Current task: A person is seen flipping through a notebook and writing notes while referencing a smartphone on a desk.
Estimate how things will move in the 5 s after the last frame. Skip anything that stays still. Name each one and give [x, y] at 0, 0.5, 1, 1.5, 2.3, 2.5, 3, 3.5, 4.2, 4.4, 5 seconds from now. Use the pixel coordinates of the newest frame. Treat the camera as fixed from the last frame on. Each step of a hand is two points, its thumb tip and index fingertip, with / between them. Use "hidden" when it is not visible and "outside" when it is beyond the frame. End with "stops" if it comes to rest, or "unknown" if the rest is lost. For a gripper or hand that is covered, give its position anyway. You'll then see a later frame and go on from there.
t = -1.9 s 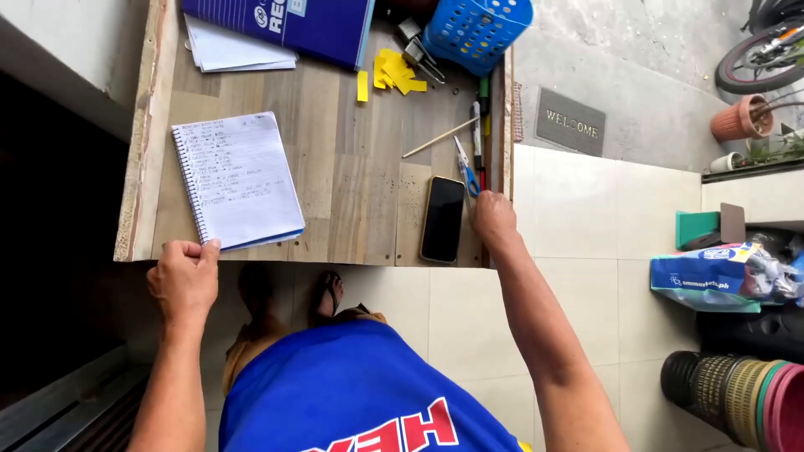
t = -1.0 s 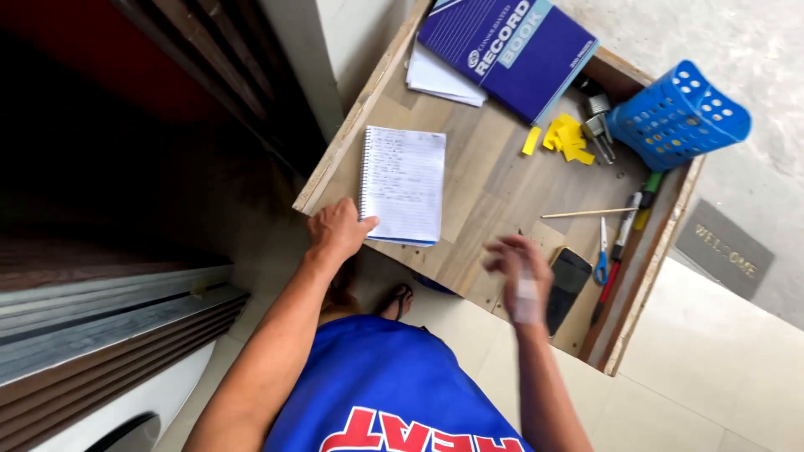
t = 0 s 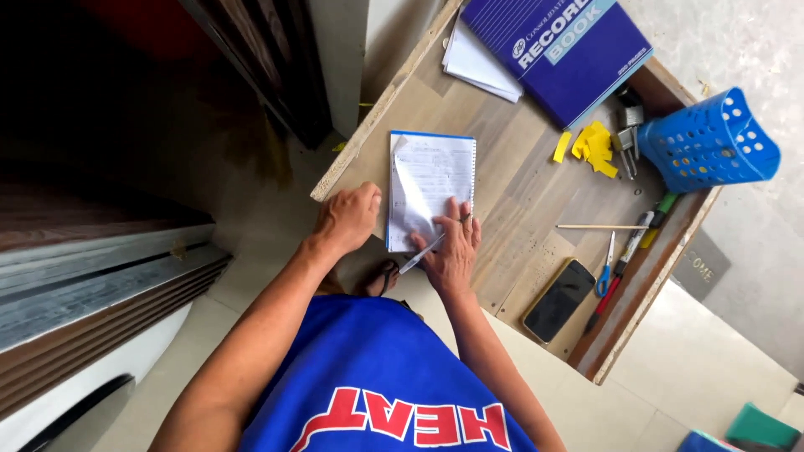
spiral notebook: [431, 191] [482, 195] [483, 193] [485, 191] [484, 197] [483, 197] [481, 198] [487, 195] [470, 180] stops
clear ballpoint pen: [423, 252] [467, 263] [477, 253] [447, 237] [443, 240] [442, 241] [482, 266] [477, 255] [469, 253] [512, 243] [482, 234]
left hand: [379, 197]/[377, 200] [405, 170]/[396, 174] [414, 160]/[400, 166] [418, 162]/[404, 171] [422, 130]/[411, 141] [418, 125]/[413, 139] [420, 135]/[412, 142] [423, 158]/[429, 139] [423, 160]/[424, 156] [419, 153]/[425, 152] [419, 153]/[420, 145]
right hand: [410, 237]/[435, 222] [460, 236]/[488, 232] [492, 223]/[493, 227] [422, 225]/[459, 205] [428, 222]/[452, 212] [432, 221]/[449, 214] [496, 236]/[498, 235] [472, 234]/[488, 226] [455, 234]/[463, 226] [510, 208]/[498, 198] [456, 199]/[465, 211]

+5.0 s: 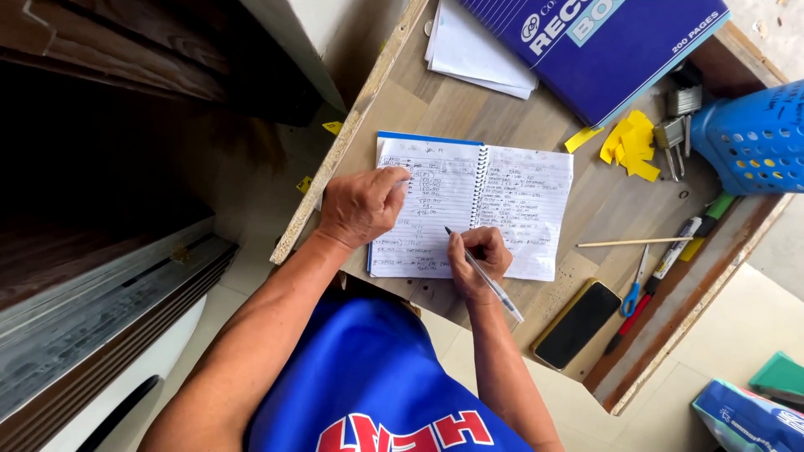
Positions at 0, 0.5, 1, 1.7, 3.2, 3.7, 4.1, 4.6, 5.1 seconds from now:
left hand: [403, 186]/[404, 178] [417, 200]/[404, 177] stops

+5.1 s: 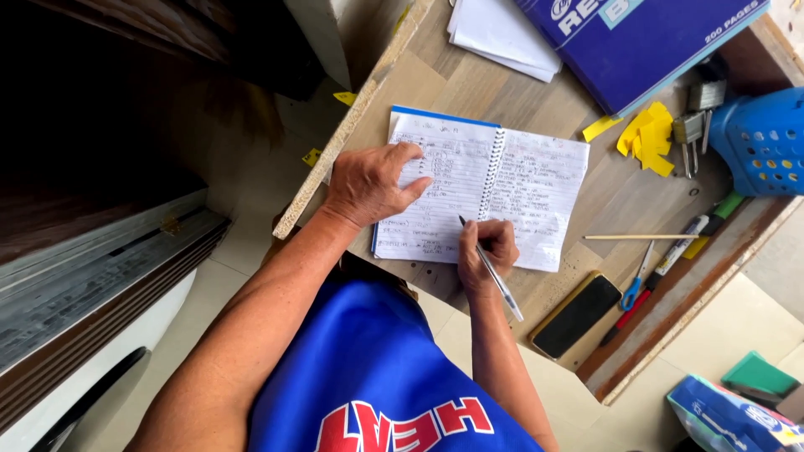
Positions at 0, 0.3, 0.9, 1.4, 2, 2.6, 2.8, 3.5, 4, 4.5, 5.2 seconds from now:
clear ballpoint pen: [491, 267] [489, 265] [486, 265] [492, 267] [490, 265] [489, 265] [488, 265] [496, 267] [484, 269] [509, 268] [493, 270]
right hand: [473, 221]/[478, 238] [473, 219]/[478, 237] [468, 217]/[475, 235] [477, 219]/[482, 237] [476, 218]/[482, 236] [475, 218]/[481, 236] [474, 217]/[479, 236] [482, 219]/[485, 237] [461, 222]/[467, 241] [495, 220]/[495, 233] [473, 222]/[480, 240]

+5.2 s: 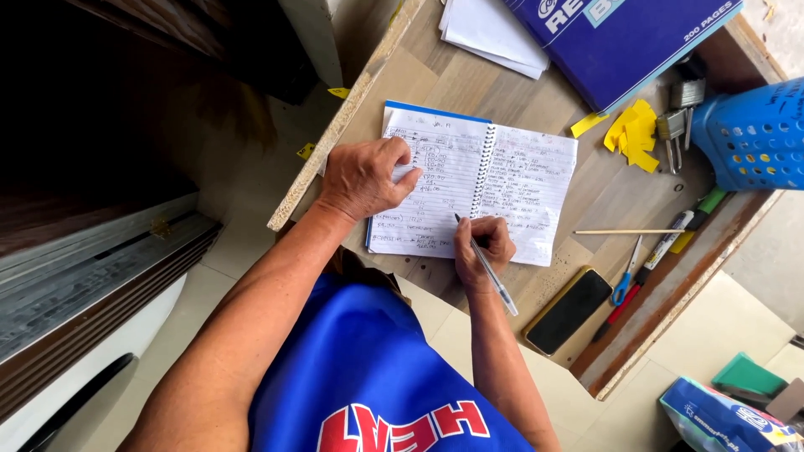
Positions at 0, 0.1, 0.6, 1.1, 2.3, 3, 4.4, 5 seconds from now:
clear ballpoint pen: [486, 264] [486, 264] [482, 264] [503, 263] [485, 263] [481, 263] [507, 262] [551, 262]
right hand: [466, 217]/[473, 235] [464, 218]/[472, 236] [462, 217]/[469, 236] [479, 217]/[483, 234] [461, 218]/[469, 236] [458, 217]/[467, 235] [493, 221]/[479, 224] [592, 260]/[548, 203]

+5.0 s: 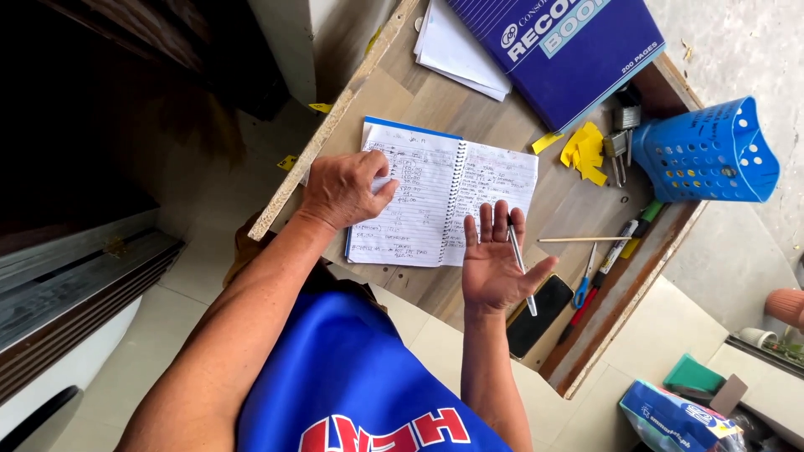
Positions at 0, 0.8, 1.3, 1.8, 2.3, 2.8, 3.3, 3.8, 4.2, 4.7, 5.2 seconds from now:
right hand: [557, 262]/[516, 211] [561, 253]/[523, 200] [561, 254]/[520, 200] [543, 234]/[519, 198] [528, 228]/[515, 206] [544, 237]/[515, 199] stops

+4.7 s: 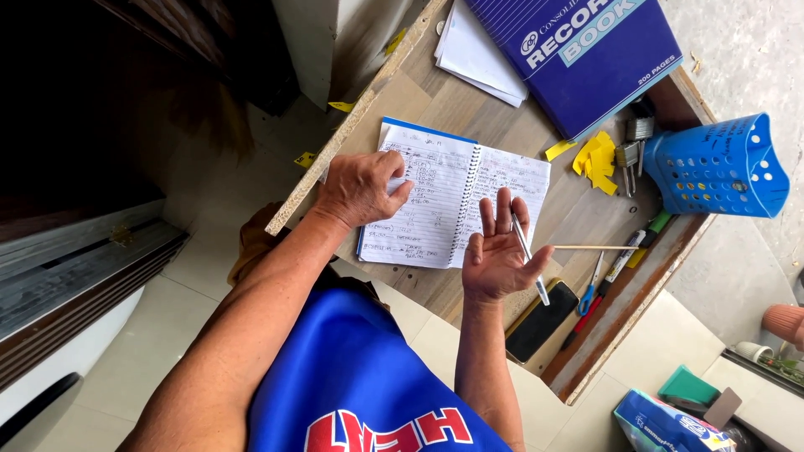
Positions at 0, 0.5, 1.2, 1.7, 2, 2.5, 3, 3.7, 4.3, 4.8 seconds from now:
clear ballpoint pen: [530, 257] [531, 259] [531, 257] [526, 253] [528, 258] [524, 262] [521, 260] [492, 272] [466, 275] [462, 275]
right hand: [553, 247]/[518, 204] [553, 248]/[519, 206] [555, 248]/[521, 205] [548, 242]/[513, 201] [552, 248]/[517, 206] [548, 254]/[512, 212] [544, 251]/[508, 210] [484, 240]/[476, 238] [441, 233]/[449, 250] [440, 233]/[447, 251]

